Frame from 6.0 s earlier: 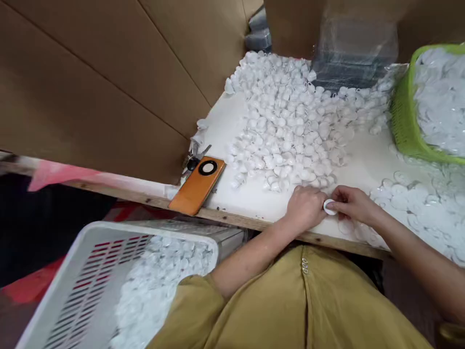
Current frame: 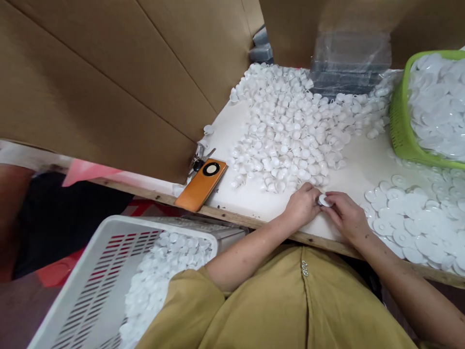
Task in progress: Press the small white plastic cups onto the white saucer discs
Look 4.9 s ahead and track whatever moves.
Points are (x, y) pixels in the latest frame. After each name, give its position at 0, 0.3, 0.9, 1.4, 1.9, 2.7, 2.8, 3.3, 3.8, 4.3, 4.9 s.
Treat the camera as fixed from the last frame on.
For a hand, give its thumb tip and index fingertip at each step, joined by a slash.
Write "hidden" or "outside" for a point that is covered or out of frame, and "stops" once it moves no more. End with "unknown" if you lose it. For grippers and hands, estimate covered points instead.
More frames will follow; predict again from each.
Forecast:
white saucer disc: hidden hidden hidden hidden hidden (372, 193) (369, 193) (368, 194) (325, 205) stops
left hand: (322, 205)/(320, 200) (325, 206)/(322, 200) (324, 206)/(320, 201) (327, 206)/(322, 206) (328, 209)/(323, 202) (217, 225)/(216, 221) (278, 198)/(281, 194) (324, 201)/(326, 195) (324, 212)/(324, 203) (325, 214)/(321, 206) (325, 214)/(320, 203)
right hand: (326, 207)/(324, 204) (326, 204)/(330, 203) (317, 201)/(326, 201) (321, 201)/(331, 203) (323, 202)/(330, 201) (366, 199)/(370, 191) (364, 197)/(370, 191) (363, 198)/(367, 192) (323, 204)/(328, 203) (320, 206)/(327, 206) (321, 207)/(328, 204)

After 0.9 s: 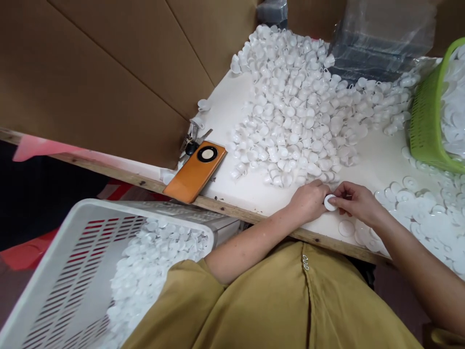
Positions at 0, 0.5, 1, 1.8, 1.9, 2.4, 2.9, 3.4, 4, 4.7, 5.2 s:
white saucer disc: hidden hidden hidden (380, 193) (377, 193) (375, 194) (334, 204) (331, 207) (330, 204) hidden hidden
white saucer disc: hidden hidden hidden hidden hidden hidden hidden hidden hidden (405, 194) (361, 204)
left hand: (332, 205)/(327, 198) (335, 205)/(329, 204) (337, 208)/(330, 200) (215, 220)/(212, 215) (287, 195)/(290, 190) (335, 200)/(337, 193) (331, 211)/(332, 201) (332, 213)/(328, 204) (332, 212)/(327, 201) (169, 245)/(166, 239) (310, 180)/(299, 179)
right hand: (327, 199)/(335, 199) (331, 199)/(340, 202) (331, 200)/(338, 199) (374, 199)/(378, 191) (372, 197)/(377, 191) (370, 198)/(374, 191) (333, 203)/(336, 202) (328, 204)/(335, 204) (329, 206)/(337, 202) (401, 194)/(406, 194) (359, 204)/(359, 203)

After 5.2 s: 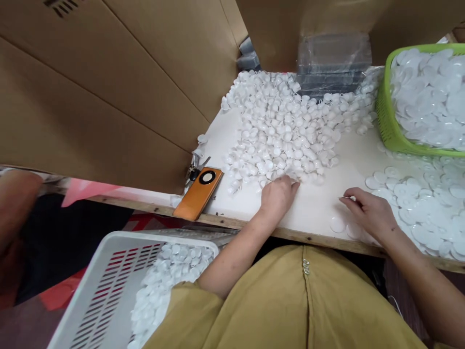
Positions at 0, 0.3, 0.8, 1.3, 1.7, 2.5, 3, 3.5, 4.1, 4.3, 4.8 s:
white saucer disc: (345, 199) (328, 207) (310, 205) (310, 205) (309, 204) hidden hidden hidden hidden hidden hidden
small white plastic cup: (296, 181) (300, 201) hidden hidden hidden hidden hidden hidden hidden hidden hidden
white saucer disc: hidden hidden hidden hidden hidden hidden hidden (357, 166) (336, 162) (330, 163) (335, 161)
small white plastic cup: hidden hidden hidden hidden hidden hidden (310, 192) (326, 194) (312, 162) (312, 163) (316, 165)
left hand: (296, 184)/(288, 186) (299, 205)/(299, 197) (312, 210)/(309, 206) (311, 212)/(307, 208) (313, 208)/(309, 203) (272, 179)/(270, 185) (296, 195)/(299, 183) (332, 199)/(334, 193) (317, 155)/(319, 160) (311, 152)/(317, 163) (319, 160)/(316, 166)
right hand: (343, 199)/(345, 199) (330, 205)/(330, 203) (308, 203)/(315, 203) (306, 203)/(316, 202) (305, 203)/(314, 200) (361, 184)/(366, 179) (359, 183)/(356, 180) (356, 167)/(356, 166) (338, 159)/(338, 159) (332, 162)/(335, 161) (333, 159)/(341, 161)

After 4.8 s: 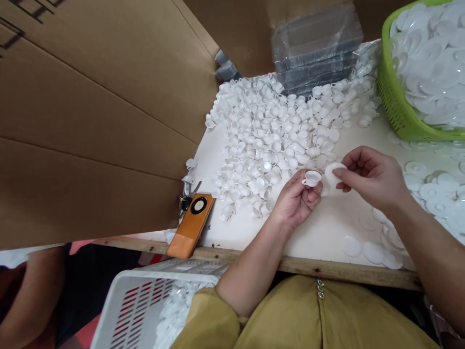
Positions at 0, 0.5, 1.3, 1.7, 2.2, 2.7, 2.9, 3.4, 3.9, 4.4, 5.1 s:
white saucer disc: (334, 174) (338, 171) (331, 172) (336, 173) (339, 173) (338, 167) (338, 163) (341, 170) (340, 171) (335, 168) hidden
small white plastic cup: (312, 178) (314, 181) (312, 181) (313, 182) (317, 183) (324, 185) (327, 186) (335, 211) (334, 213) (336, 215) (334, 199)
left hand: (314, 174)/(312, 181) (316, 177)/(312, 186) (312, 176)/(320, 184) (313, 174)/(319, 186) (315, 175)/(322, 185) (322, 182)/(321, 179) (332, 191)/(332, 184) (336, 221)/(340, 210) (333, 221)/(339, 214) (333, 223)/(338, 216) (335, 206)/(342, 191)
right hand: (330, 172)/(342, 171) (333, 171)/(345, 170) (331, 172)/(339, 169) (324, 181)/(326, 177) (325, 178)/(330, 176) (334, 168)/(336, 161) (342, 163)/(338, 156) (345, 168)/(347, 161) (344, 172)/(346, 175) (340, 177)/(334, 168) (333, 168)/(326, 153)

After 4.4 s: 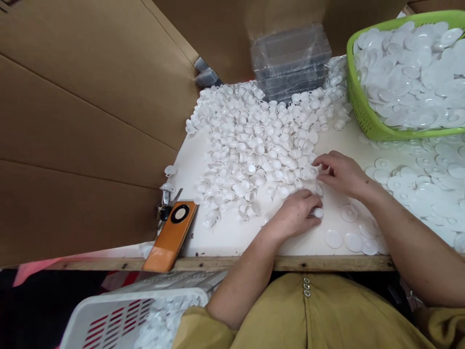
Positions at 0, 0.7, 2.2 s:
white saucer disc: (315, 169) hidden (310, 213)
small white plastic cup: (318, 212) (318, 198) hidden
left hand: (316, 219)/(320, 212) (317, 204)/(322, 189) (314, 220)/(309, 212)
right hand: (319, 176)/(313, 168) (313, 169)/(306, 155) (304, 212)/(313, 206)

